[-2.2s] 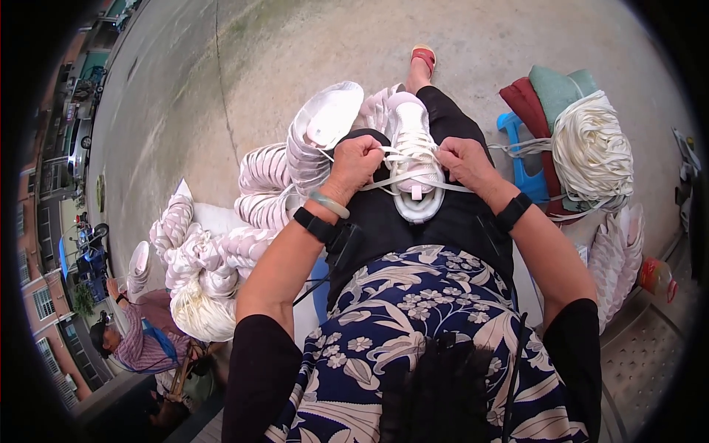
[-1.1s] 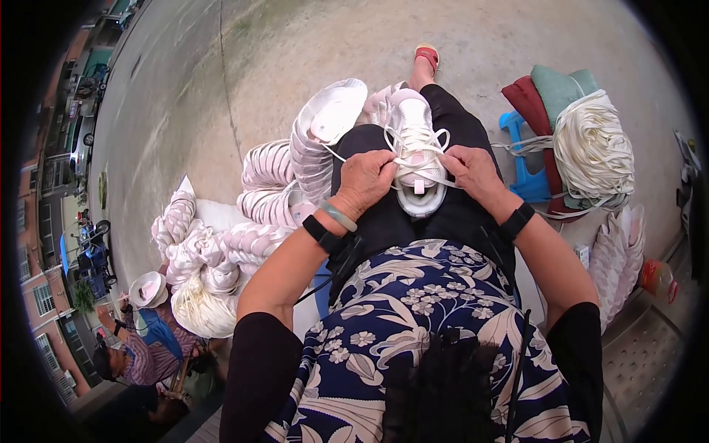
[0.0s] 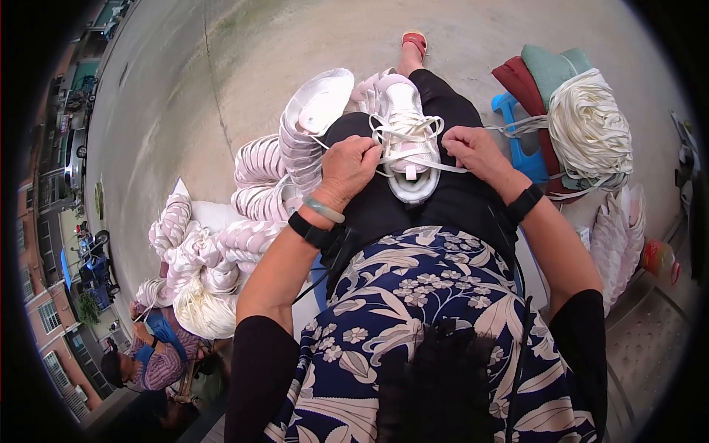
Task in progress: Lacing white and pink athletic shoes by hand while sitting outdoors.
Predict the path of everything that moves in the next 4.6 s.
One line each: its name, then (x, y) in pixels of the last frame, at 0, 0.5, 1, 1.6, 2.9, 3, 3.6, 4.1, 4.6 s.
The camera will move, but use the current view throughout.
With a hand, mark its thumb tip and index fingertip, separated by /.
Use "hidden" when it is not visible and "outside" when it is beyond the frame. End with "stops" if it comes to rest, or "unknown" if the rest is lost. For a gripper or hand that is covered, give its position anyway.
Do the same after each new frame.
white and pink laced shoe upper: (407, 142) (407, 142) (406, 143) (407, 140) (407, 140) (407, 140) (404, 140) (422, 139) hidden
white and pink shoe upper: (322, 101) (322, 101) (322, 101) (321, 103) (309, 147) (307, 145) (347, 148) (397, 153) (405, 137)
white shoelace: (408, 136) (407, 135) (405, 136) (408, 142) (407, 140) (405, 140) (335, 186) stops
left hand: (377, 149)/(374, 149) (383, 144)/(379, 151) (359, 142)/(355, 147) (292, 120)/(288, 117) (280, 199)/(286, 183) (283, 198)/(288, 183) (354, 208)/(333, 192) (410, 215)/(392, 197) (428, 208)/(422, 189)
right hand: (449, 143)/(447, 149) (436, 145)/(437, 150) (445, 145)/(441, 150) (451, 140)/(448, 143) (450, 142)/(449, 144) (446, 150)/(447, 151) (428, 166)/(446, 158) (431, 155)/(442, 152) (426, 179)/(441, 145)

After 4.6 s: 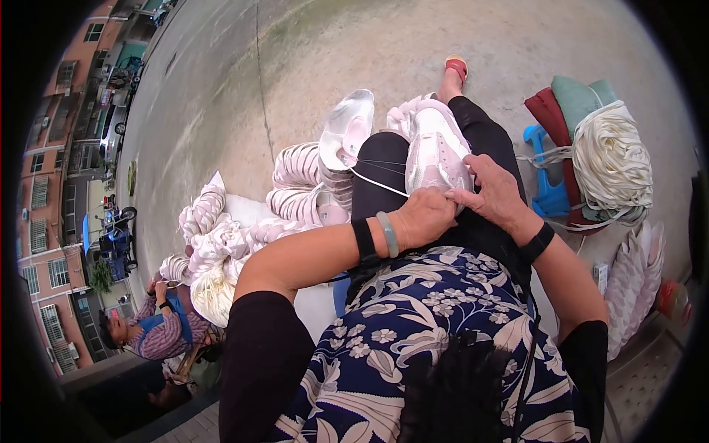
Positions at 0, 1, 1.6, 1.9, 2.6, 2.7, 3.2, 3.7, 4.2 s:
white and pink shoe upper: (438, 155) (434, 159) (419, 152) (426, 155) (431, 158) (432, 157) (438, 157) stops
white shoelace: (378, 184) (378, 184) (378, 184) (378, 184) (385, 186) (385, 182) (391, 184) (392, 202) (414, 201)
left hand: (452, 225)/(449, 205) (378, 156)/(368, 161) (408, 90)/(408, 92) (397, 89)/(394, 95) (363, 165)/(372, 157) (358, 166)/(366, 159) (356, 182)/(349, 183) (361, 218)/(348, 223) (395, 219)/(381, 220)
right hand: (453, 195)/(470, 166) (441, 202)/(466, 157) (431, 210)/(440, 161) (444, 207)/(457, 160) (449, 200)/(466, 161) (450, 200)/(466, 160) (462, 197)/(476, 163) (469, 199)/(477, 171) (463, 185)/(477, 169)

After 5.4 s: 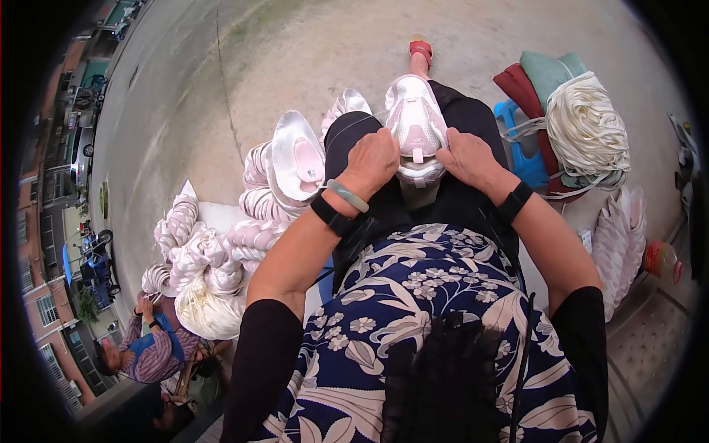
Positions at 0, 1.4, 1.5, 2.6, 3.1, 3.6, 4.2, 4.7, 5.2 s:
white and pink shoe upper: (418, 124) (421, 139) stops
white shoelace: hidden hidden hidden (538, 127) (485, 126) (456, 154) (441, 151) (445, 146) (445, 143)
left hand: (396, 139)/(383, 145) (417, 166)/(403, 158) (416, 166)/(402, 159) (378, 151)/(378, 157) (410, 130)/(415, 125) (409, 169)/(412, 186) (430, 163)/(424, 167) (407, 166)/(401, 171) (418, 161)/(418, 161)
right hand: (442, 151)/(453, 147) (452, 171)/(459, 164) (452, 170)/(458, 163) (547, 141)/(549, 140) (463, 170)/(467, 164) (496, 160)/(497, 161) (435, 164)/(431, 151) (484, 135)/(486, 140) (471, 135)/(471, 124)

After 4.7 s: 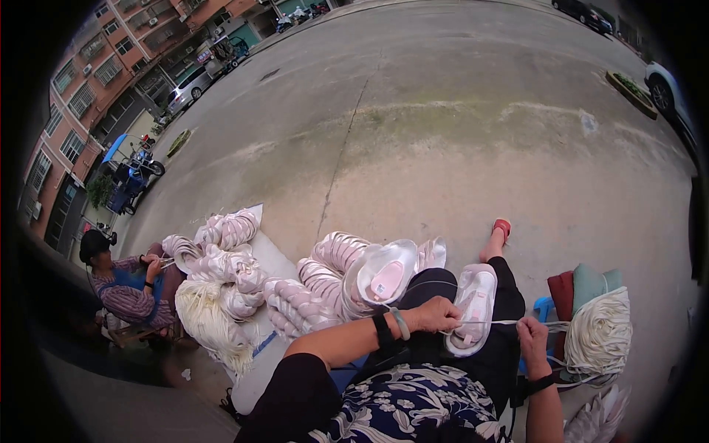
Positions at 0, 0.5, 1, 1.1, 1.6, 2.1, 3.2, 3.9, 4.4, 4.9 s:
white shoelace: (491, 322) (492, 321) (484, 309) (484, 301) (484, 296) (483, 295) (480, 294) (479, 295) (477, 295) (470, 290)
left hand: (458, 325)/(452, 327) (469, 326)/(468, 326) (479, 311)/(478, 306) (479, 301)/(477, 294) (477, 296)/(477, 290) (477, 295)/(476, 290) (473, 296)/(472, 290) (472, 300)/(471, 293) (473, 297)/(472, 291) (433, 271)/(430, 273)
right hand: (521, 324)/(520, 328) (511, 321)/(515, 314) (489, 318)/(488, 314) (490, 311)/(490, 309) (494, 303)/(492, 300) (492, 300)/(491, 297) (489, 299)/(490, 296) (485, 296)/(485, 296) (481, 297)/(481, 297) (495, 305)/(495, 295)

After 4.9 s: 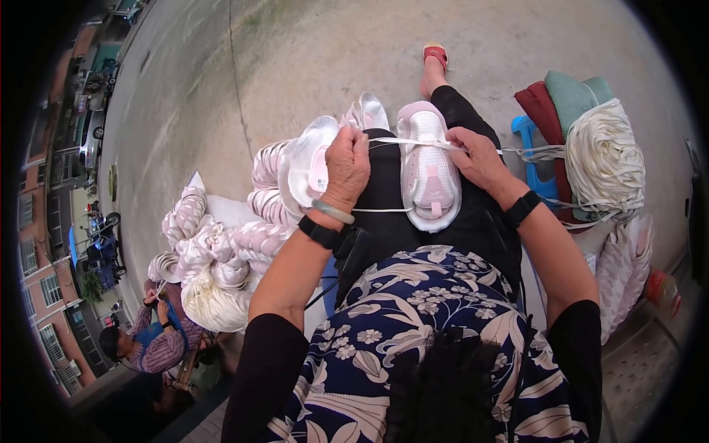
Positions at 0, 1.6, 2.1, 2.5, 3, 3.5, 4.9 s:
white shoelace: (414, 142) (399, 172) (421, 140) (426, 135) (425, 146) stops
left hand: (357, 141)/(355, 145) (140, 140)/(138, 134) (81, 160)/(81, 154) (77, 183)/(83, 184) (377, 175)/(378, 188) (407, 149)/(408, 160) (403, 147)/(404, 149)
right hand: (456, 148)/(450, 137) (679, 170)/(678, 155) unknown

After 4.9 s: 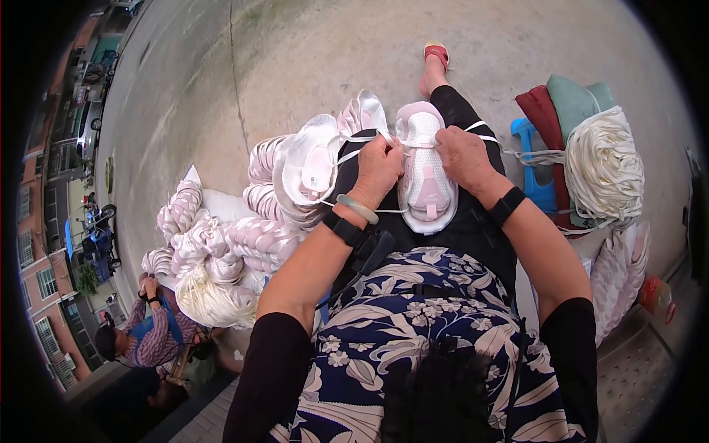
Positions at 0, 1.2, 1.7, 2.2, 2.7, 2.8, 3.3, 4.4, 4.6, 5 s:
white shoelace: (419, 145) (422, 145) (424, 146) (420, 149) (416, 151) (417, 152) (407, 144) (437, 160) (430, 151) (427, 147)
left hand: (401, 147)/(401, 150) (413, 160)/(394, 146) (414, 166)/(403, 155) (404, 164)/(403, 154) (405, 161)/(409, 152) (405, 161)/(411, 150) (409, 157)/(411, 153) (411, 137)/(394, 119) (403, 142)/(398, 124) (390, 152)/(391, 151)
right hand: (438, 146)/(446, 145) (438, 164)/(449, 139) (442, 160)/(449, 147) (422, 160)/(434, 136) (422, 155)/(430, 137) (424, 155)/(433, 137) (417, 157)/(416, 155) (497, 196)/(501, 184) (466, 189)/(464, 173) (457, 180)/(457, 170)

